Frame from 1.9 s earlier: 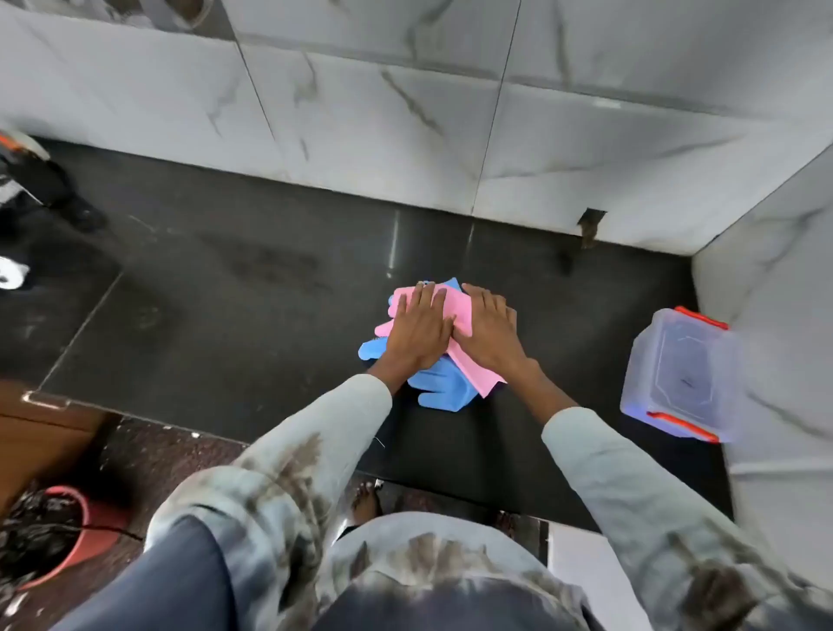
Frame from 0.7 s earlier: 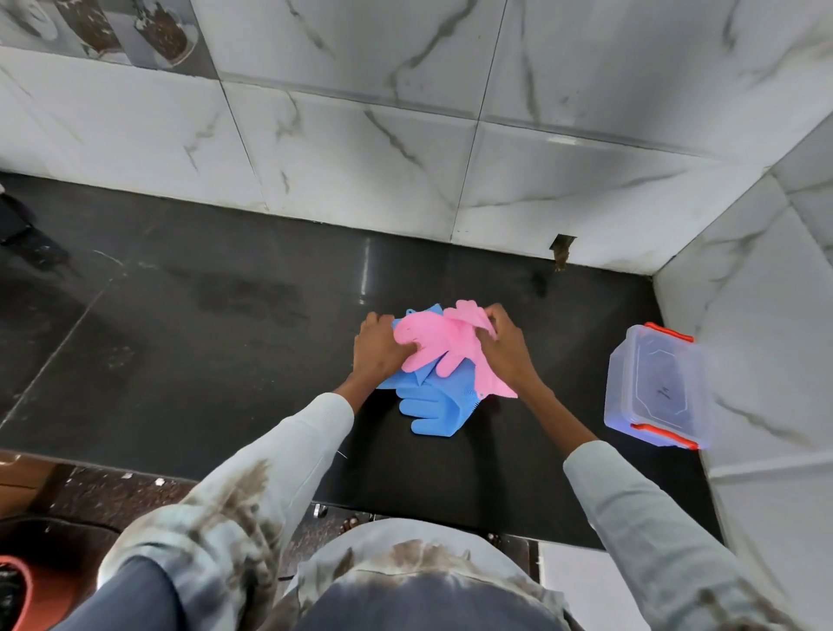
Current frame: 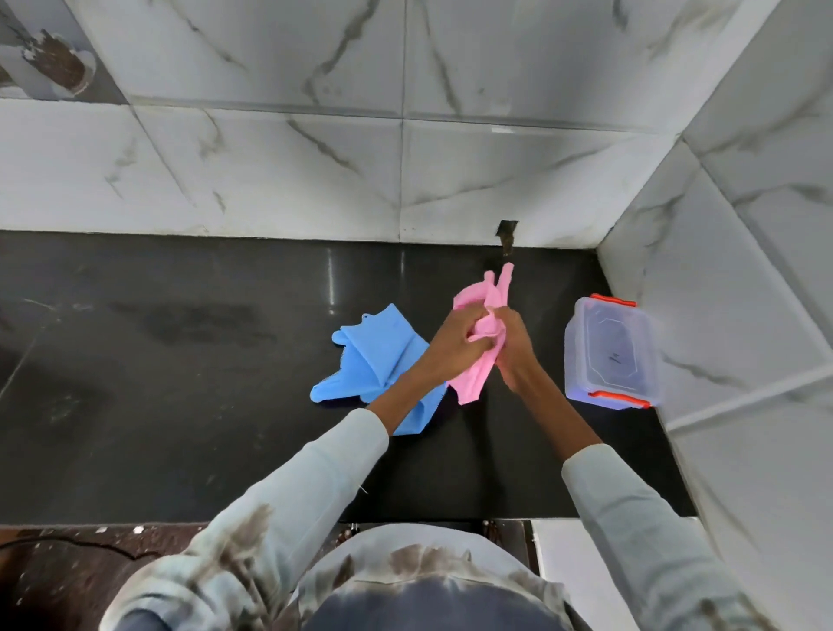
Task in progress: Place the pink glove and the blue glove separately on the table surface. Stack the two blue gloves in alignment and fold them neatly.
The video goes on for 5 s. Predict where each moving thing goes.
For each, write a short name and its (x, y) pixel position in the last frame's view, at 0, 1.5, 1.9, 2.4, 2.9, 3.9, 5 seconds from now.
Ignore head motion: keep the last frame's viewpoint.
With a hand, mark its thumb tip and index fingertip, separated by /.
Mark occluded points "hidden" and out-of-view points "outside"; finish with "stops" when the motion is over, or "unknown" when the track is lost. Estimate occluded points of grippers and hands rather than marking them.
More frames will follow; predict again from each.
blue silicone glove: (371, 354) (364, 321) (361, 316) (308, 383) (315, 380) (308, 375) (308, 375)
blue silicone glove: (419, 409) (419, 409) (419, 409) (419, 409) (388, 391) (397, 307) (387, 359)
pink silicone glove: (482, 328) (491, 349) stops
pink silicone glove: (476, 358) (523, 354) stops
left hand: (488, 332)/(490, 324) (377, 306)/(386, 309) (356, 322)/(367, 320) (263, 365)/(266, 378) (290, 365)/(278, 337) (360, 326)/(384, 370) (366, 325)/(359, 326)
right hand: (491, 313)/(478, 315) (393, 320)/(379, 330) (405, 295)/(360, 306) (332, 380)/(337, 375) (364, 362)/(386, 352) (412, 311)/(409, 299) (387, 378)/(394, 372)

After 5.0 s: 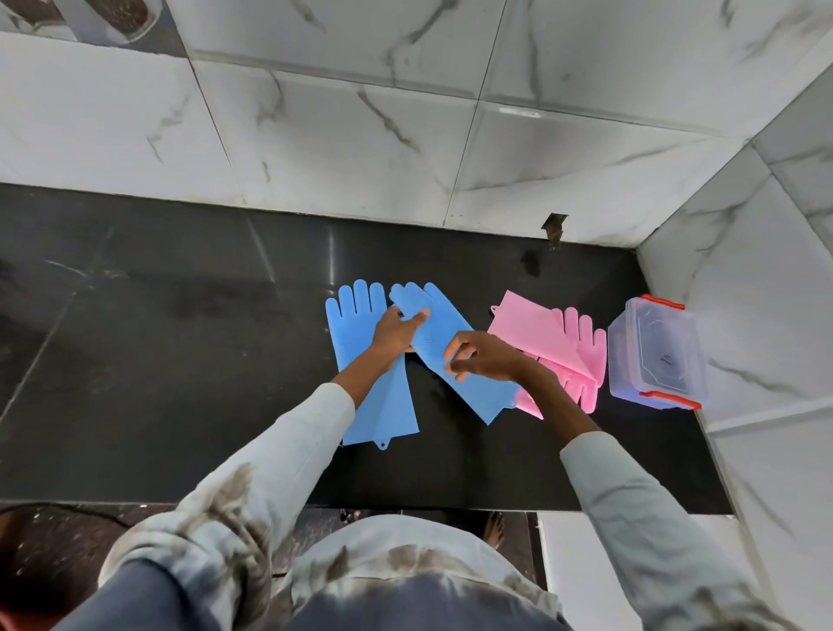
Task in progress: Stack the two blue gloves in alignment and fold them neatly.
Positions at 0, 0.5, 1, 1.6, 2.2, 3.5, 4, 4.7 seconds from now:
blue silicone glove: (368, 358) (368, 358) (368, 358) (368, 358) (368, 358) (349, 372) (365, 365) (366, 366)
blue silicone glove: (449, 349) (454, 361) (450, 370) (452, 362) (453, 366) (339, 376) (336, 364) (347, 366)
left hand: (428, 312)/(415, 313) (413, 325)/(415, 298) (364, 349)/(345, 323) (372, 366)/(347, 323) (374, 362)/(349, 321) (323, 326)/(336, 336) (339, 333)/(334, 336) (334, 336)/(335, 343)
right hand: (448, 368)/(452, 361) (469, 359)/(478, 360) (466, 341)/(475, 348) (473, 333)/(480, 341) (471, 336)/(478, 345) (356, 343)/(364, 348) (397, 342)/(405, 339) (403, 351)/(410, 353)

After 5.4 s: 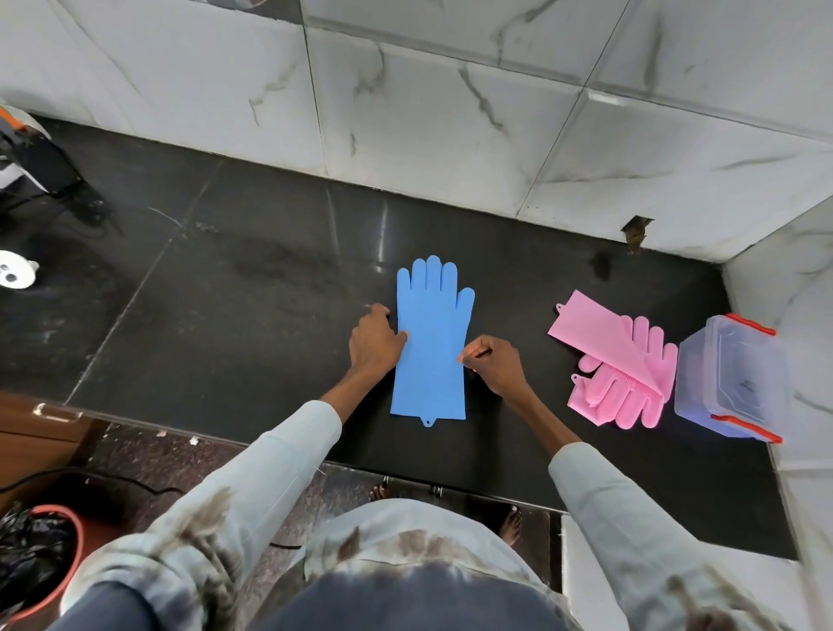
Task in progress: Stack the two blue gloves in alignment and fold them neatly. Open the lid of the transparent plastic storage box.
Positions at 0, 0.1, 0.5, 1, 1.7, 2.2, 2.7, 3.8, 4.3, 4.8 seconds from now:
blue silicone glove: (431, 343) (430, 344) (431, 343) (437, 343) (439, 321) (446, 319) (448, 316) (435, 320) stops
blue silicone glove: (431, 341) (430, 341) (431, 340) (437, 340) (441, 325) (447, 316) (448, 313) (435, 318) stops
left hand: (404, 330)/(388, 317) (406, 335)/(389, 338) (406, 332)/(401, 352) (419, 361)/(431, 338) (415, 330)/(415, 345) (432, 301)/(414, 319) (429, 296)/(414, 297) (442, 313)/(441, 279) (497, 307)/(494, 271) (709, 379)/(720, 354)
right hand: (463, 357)/(469, 357) (464, 366)/(466, 362) (465, 370)/(465, 361) (471, 367)/(464, 360) (455, 366)/(456, 345) (466, 318)/(467, 343) (470, 308)/(472, 327) (444, 318)/(461, 287) (508, 307)/(515, 284) (760, 385)/(790, 387)

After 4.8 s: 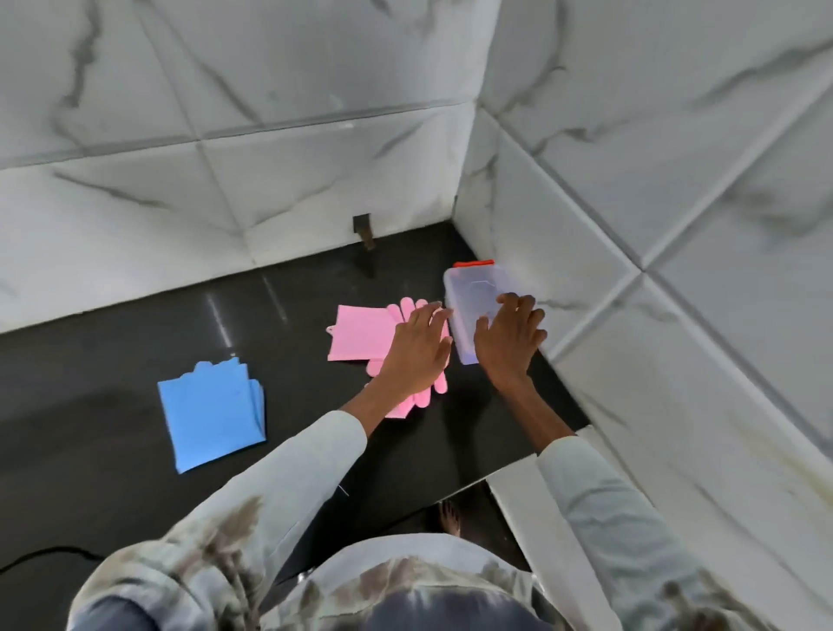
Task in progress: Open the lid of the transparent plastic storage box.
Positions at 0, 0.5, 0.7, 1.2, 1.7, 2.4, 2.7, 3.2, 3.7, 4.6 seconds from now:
clear plastic box with red latches: (475, 316) (487, 315) (487, 314) (485, 313) (483, 315) (483, 314) (480, 314) (459, 317) (431, 324) (420, 337)
clear plastic lid: (482, 306) (491, 306) (490, 307) (489, 307) (485, 311) (482, 310) (478, 309) (456, 311) (425, 317) (471, 314)
left hand: (445, 336)/(447, 309) (486, 334)/(487, 305) (490, 332)/(487, 304) (488, 332)/(487, 304) (488, 333)/(475, 299) (487, 333)/(475, 299) (475, 321)/(460, 289) (417, 329)/(436, 333) (382, 338)/(406, 345) (391, 349)/(392, 357)
right hand: (483, 318)/(505, 306) (499, 341)/(499, 348) (499, 346)/(490, 345) (514, 345)/(536, 333) (484, 264)/(482, 252) (476, 251)/(477, 261) (480, 288)/(496, 262) (430, 337)/(471, 287) (396, 353)/(437, 299) (505, 312)/(475, 312)

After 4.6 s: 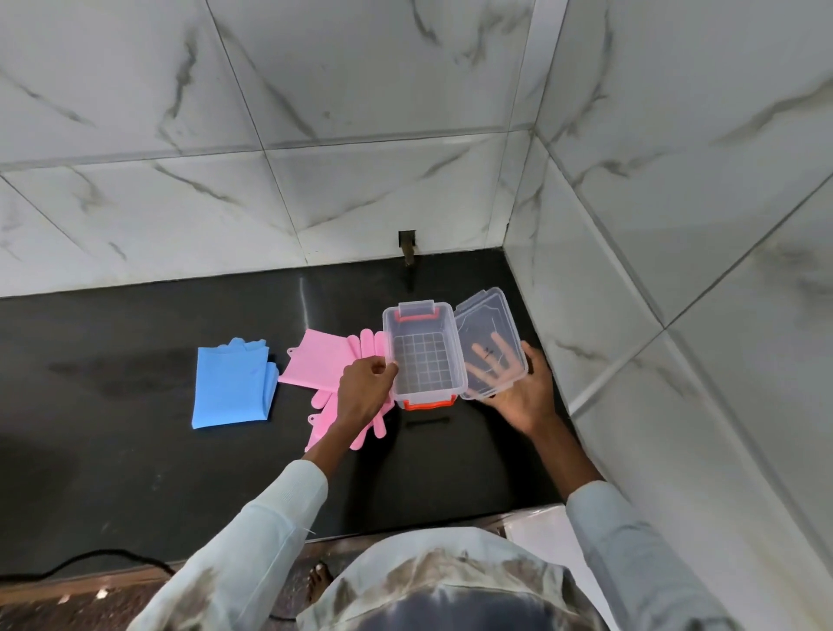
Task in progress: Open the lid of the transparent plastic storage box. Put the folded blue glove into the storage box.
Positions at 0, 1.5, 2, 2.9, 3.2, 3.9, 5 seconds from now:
blue silicone glove: (234, 384) (234, 384) (247, 383) (290, 345) (385, 329) (432, 349) (419, 362)
blue silicone glove: (232, 384) (232, 384) (244, 383) (290, 345) (385, 329) (432, 349) (419, 362)
left hand: (391, 361)/(394, 369) (262, 359)/(268, 356) (212, 369)/(187, 370) (253, 325)/(274, 326) (351, 312)/(356, 312) (409, 326)/(391, 311) (419, 342)/(415, 324)
right hand: (517, 348)/(488, 342) (314, 346)/(310, 327) (263, 386)/(276, 363) (285, 324)/(281, 326) (381, 313)/(388, 315) (441, 330)/(452, 321) (404, 346)/(431, 319)

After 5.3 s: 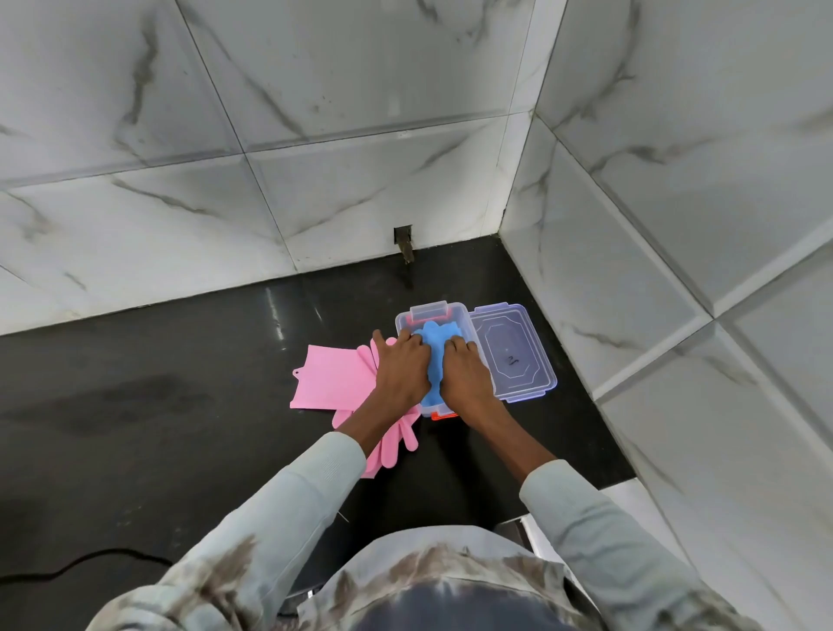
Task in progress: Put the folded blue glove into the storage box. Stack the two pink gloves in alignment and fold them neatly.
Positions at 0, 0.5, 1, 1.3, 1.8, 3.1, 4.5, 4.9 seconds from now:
blue silicone glove: (436, 358) (434, 356) (432, 350) (455, 359) stops
blue silicone glove: (436, 358) (434, 356) (432, 350) (455, 359) stops
pink silicone glove: (340, 380) (340, 380) (340, 380) (358, 401) (313, 399) (252, 431) (251, 424) (251, 424)
pink silicone glove: (370, 388) (370, 388) (370, 388) (370, 388) (370, 388) (370, 388) (313, 366) (338, 407)
left hand: (435, 369)/(429, 352) (439, 369)/(435, 341) (433, 365)/(434, 346) (338, 368)/(333, 347) (312, 395)/(318, 394) (237, 433)/(223, 430) (312, 348)/(290, 341) (315, 408)/(302, 402)
right hand: (426, 369)/(443, 338) (422, 375)/(434, 333) (422, 370)/(430, 339) (389, 352)/(379, 339) (336, 398)/(345, 375) (304, 458)/(310, 461) (357, 331)/(353, 355) (360, 421)/(373, 402)

